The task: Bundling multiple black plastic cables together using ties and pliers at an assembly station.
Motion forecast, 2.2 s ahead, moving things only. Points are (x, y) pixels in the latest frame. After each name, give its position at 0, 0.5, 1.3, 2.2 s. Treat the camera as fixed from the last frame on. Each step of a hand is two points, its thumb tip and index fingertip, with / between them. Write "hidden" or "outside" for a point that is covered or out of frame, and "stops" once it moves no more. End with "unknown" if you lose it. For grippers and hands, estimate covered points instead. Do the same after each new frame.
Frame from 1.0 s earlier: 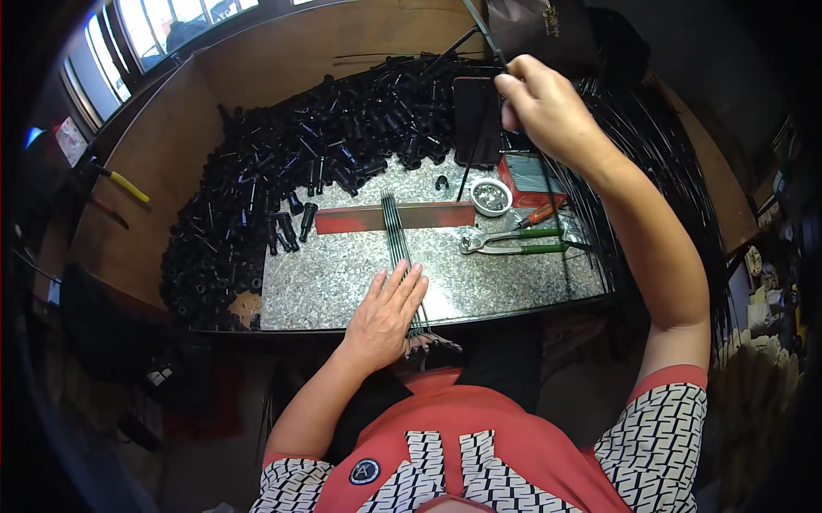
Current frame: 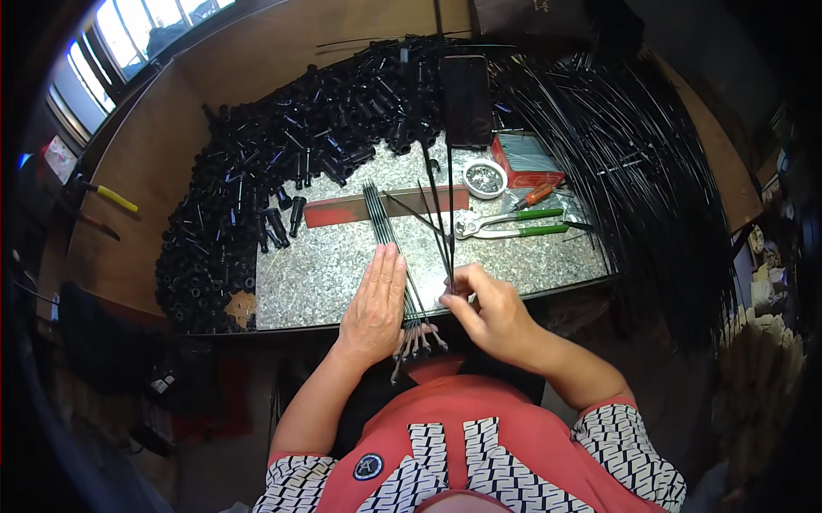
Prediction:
single black cable rod: (448, 250) (424, 260) (421, 266) (415, 241)
left hand: (431, 328)/(401, 257) (427, 332)/(434, 273) (426, 324)/(429, 273) (435, 327)/(439, 276)
right hand: (446, 301)/(454, 284) (432, 329)/(433, 310) (438, 333)/(441, 323) (417, 176)/(396, 159)

